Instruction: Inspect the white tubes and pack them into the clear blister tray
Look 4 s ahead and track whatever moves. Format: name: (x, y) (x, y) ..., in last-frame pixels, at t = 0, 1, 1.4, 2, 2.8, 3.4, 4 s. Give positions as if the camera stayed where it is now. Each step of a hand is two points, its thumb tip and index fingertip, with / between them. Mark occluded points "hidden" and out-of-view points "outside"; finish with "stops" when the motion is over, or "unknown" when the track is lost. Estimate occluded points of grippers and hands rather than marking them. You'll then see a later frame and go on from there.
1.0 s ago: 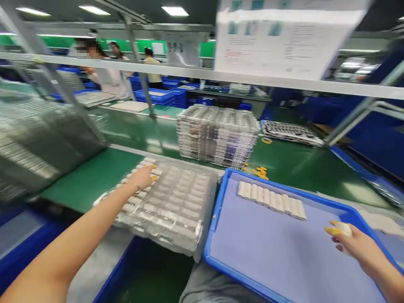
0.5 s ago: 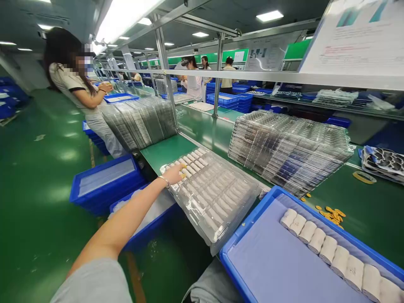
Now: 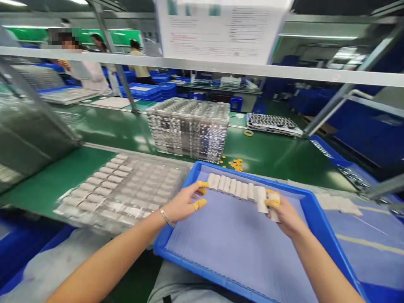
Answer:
white tube: (261, 199) (245, 213) (249, 214) stops
white tube: (273, 208) (261, 216) stops
left hand: (206, 201)/(209, 186) (252, 221)/(245, 198) (249, 225)/(251, 196) (249, 221)/(251, 196) (249, 219)/(252, 198) (249, 221)/(252, 199) (247, 214)/(248, 194)
right hand: (262, 201)/(261, 198) (266, 211)/(260, 201) (266, 212)/(260, 199) stops

